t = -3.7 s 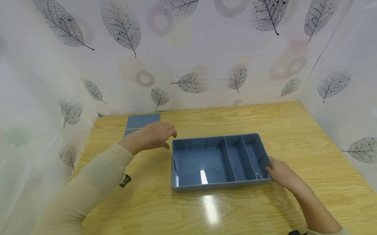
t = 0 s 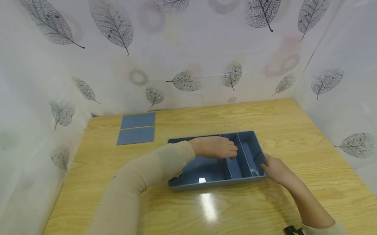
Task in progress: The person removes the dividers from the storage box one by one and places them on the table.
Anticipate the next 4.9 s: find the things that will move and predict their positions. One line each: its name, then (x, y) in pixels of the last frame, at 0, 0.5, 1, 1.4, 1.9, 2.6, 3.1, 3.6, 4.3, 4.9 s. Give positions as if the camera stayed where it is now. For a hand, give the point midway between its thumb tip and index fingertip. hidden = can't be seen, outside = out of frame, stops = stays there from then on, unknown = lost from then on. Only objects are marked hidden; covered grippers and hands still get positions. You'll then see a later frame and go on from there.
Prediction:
blue plastic divider: (225, 162) (226, 164) (226, 164) (226, 164) (226, 164) (228, 161) (228, 159) (228, 158) (227, 154) (221, 156)

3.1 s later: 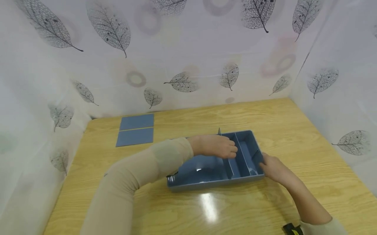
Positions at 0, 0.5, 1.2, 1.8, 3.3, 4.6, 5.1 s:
blue plastic divider: (226, 159) (226, 157) (224, 154) (219, 155) (193, 156) (161, 152) (140, 150)
left hand: (229, 154) (229, 153) (228, 149) (222, 153) (195, 154) (159, 150) (141, 149)

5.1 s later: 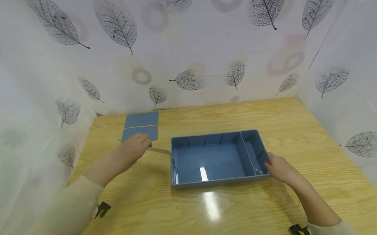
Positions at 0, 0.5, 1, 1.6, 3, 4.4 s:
blue plastic divider: (145, 148) (137, 146) (134, 147) (132, 147) (135, 151) (137, 152)
left hand: (146, 147) (138, 146) (133, 148) (131, 148) (136, 156) (139, 158)

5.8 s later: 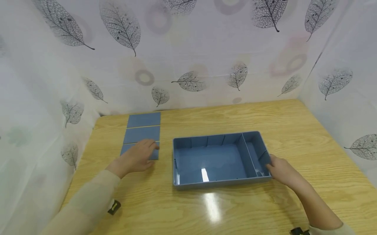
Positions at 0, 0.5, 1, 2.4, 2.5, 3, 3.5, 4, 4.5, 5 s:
left hand: (156, 155) (164, 152) (176, 151) (207, 155) (209, 155) (221, 153) (229, 150) (238, 150) (244, 154) (250, 156)

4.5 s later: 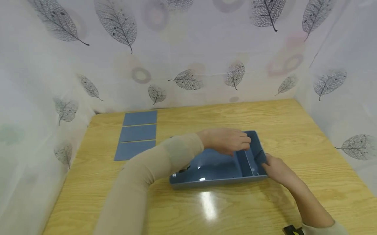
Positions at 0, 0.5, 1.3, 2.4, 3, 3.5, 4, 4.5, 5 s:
blue plastic divider: (243, 157) (243, 157) (244, 159) (245, 159) (247, 158) (247, 155) (249, 152) (249, 150) (244, 148)
left hand: (240, 153) (246, 155) (250, 158) (250, 157) (251, 157) (252, 155) (254, 151) (254, 149) (250, 148)

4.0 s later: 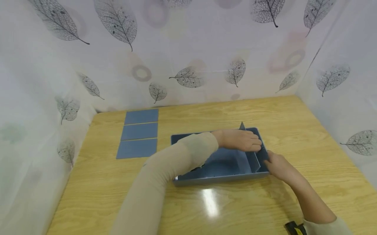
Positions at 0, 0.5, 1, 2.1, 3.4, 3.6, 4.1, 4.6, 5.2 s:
blue plastic divider: (250, 149) (250, 147) (245, 145) (230, 145) (197, 149) (193, 149) (185, 151) (167, 152) (156, 157)
left hand: (255, 148) (255, 146) (251, 145) (231, 143) (198, 149) (194, 149) (186, 149) (168, 152) (158, 155)

